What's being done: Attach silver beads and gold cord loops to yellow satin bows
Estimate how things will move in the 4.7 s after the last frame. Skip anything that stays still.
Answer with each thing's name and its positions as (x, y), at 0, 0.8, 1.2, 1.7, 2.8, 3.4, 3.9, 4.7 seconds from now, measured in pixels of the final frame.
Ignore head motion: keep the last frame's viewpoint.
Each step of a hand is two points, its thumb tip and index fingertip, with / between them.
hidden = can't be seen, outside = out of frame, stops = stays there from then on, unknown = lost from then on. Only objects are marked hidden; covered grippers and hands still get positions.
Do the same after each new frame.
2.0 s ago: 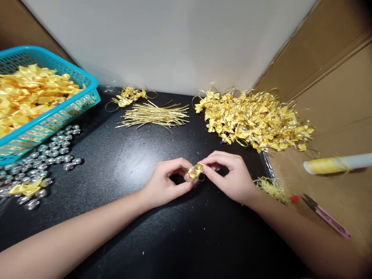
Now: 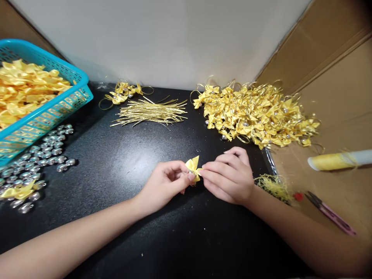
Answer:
left hand: (201, 176)/(193, 183) (199, 182)/(188, 187) (199, 183)/(189, 187) (197, 179)/(190, 183) (197, 178)/(191, 183) (195, 177)/(198, 178) (194, 174)/(194, 178) (193, 174)/(194, 177)

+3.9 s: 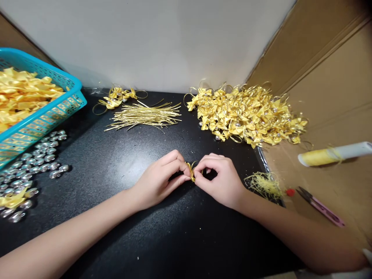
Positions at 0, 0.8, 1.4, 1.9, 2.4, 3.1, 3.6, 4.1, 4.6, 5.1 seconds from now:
left hand: (188, 175)/(188, 179) (187, 175)/(188, 177) (174, 151)/(183, 154) (191, 173)/(189, 168) (189, 173)/(190, 168) (191, 174)/(187, 174) (190, 170)/(190, 169) (192, 176)/(191, 171) stops
right hand: (195, 171)/(195, 179) (196, 171)/(195, 179) (196, 166)/(196, 172) (196, 169)/(192, 172) (194, 166)/(192, 166) (194, 169)/(195, 175) (191, 174)/(208, 186) (190, 183)/(208, 192) (192, 181)/(211, 187) (193, 173)/(209, 185)

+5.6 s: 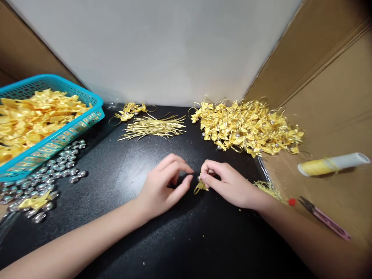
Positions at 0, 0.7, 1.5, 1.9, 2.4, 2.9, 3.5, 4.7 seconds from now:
yellow satin bow with silver bead and gold loop: (202, 184) (198, 174) (191, 174) (192, 172) (197, 177) hidden hidden (192, 179)
left hand: (189, 175)/(190, 172) (190, 176)/(194, 169) (194, 171)/(193, 167) (195, 172)/(197, 161) (199, 180)/(198, 186) (196, 179)/(196, 187) (193, 176)/(196, 176) (191, 175)/(192, 179)
right hand: (201, 177)/(205, 183) (201, 173)/(205, 178) (199, 176)/(201, 180) (201, 175)/(204, 179) (197, 175)/(195, 173) (195, 181)/(200, 184) (195, 176)/(200, 180) (198, 173)/(203, 176)

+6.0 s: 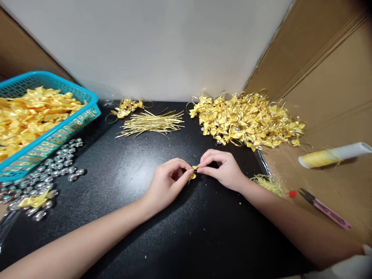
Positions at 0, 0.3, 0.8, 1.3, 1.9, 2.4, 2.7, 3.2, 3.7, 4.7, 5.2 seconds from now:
sewing needle with yellow thread: hidden (197, 162) (197, 165) (197, 169) (189, 161) (184, 155) hidden hidden hidden (174, 145) (181, 152)
left hand: (193, 170)/(192, 174) (187, 168)/(188, 171) (183, 167)/(183, 169) (183, 170)/(184, 173) (187, 169)/(188, 167) (186, 162)/(187, 165) (184, 160)/(185, 161) (183, 161)/(185, 162) (180, 159)/(184, 160) (175, 148)/(173, 152) (179, 152)/(178, 157)
right hand: (196, 170)/(198, 170) (201, 163)/(203, 162) (199, 173)/(204, 171) (201, 163)/(207, 151) (198, 166)/(204, 156) (187, 150)/(191, 146) (186, 168)/(186, 169) (183, 169)/(185, 171) (184, 169)/(186, 172) (188, 170)/(190, 174) (240, 175)/(237, 170)

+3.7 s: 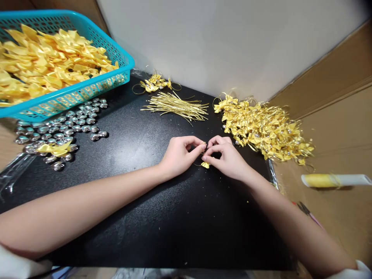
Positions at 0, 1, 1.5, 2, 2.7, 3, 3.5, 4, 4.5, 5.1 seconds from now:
pink thread snips: (314, 219) (314, 219) (314, 219) (316, 219) (254, 180) (226, 161) stops
sewing needle with yellow thread: hidden (203, 133) (208, 140) (213, 140) stops
left hand: (206, 147)/(206, 150) (203, 135)/(200, 139) (207, 140)/(203, 145) (208, 139)/(208, 144) stops
right hand: (203, 157)/(204, 161) (207, 160)/(208, 164) (259, 176)/(255, 171) (304, 211)/(303, 208) (247, 171)/(244, 170) (213, 163)/(218, 161) stops

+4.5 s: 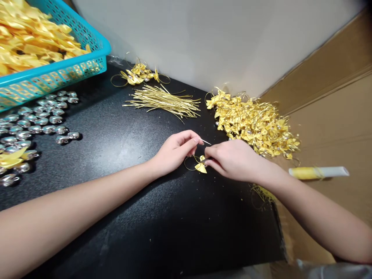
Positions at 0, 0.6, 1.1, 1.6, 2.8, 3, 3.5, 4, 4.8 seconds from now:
yellow satin bow with silver bead and gold loop: (201, 165) (201, 165) (201, 165) (201, 165) (201, 165) (201, 157) (203, 162) (201, 158) (204, 168)
pink thread snips: (216, 161) (219, 161) hidden hidden (296, 199) stops
sewing needle with yellow thread: (206, 142) (205, 140) (205, 141) (205, 141) hidden hidden (183, 132) stops
left hand: (201, 139)/(201, 147) (200, 139)/(200, 145) (201, 138)/(201, 145) (200, 138)/(201, 146) (193, 157)/(188, 159) (201, 154)/(195, 155) (196, 153)/(193, 157) (196, 161)/(189, 171) (203, 170)/(190, 183)
right hand: (207, 161)/(212, 161) (207, 162)/(211, 161) (204, 161)/(209, 161) (206, 159)/(211, 159) (293, 187)/(292, 184) (258, 175)/(257, 165) (202, 162)/(202, 158) (212, 166)/(212, 158) (215, 167)/(214, 170)

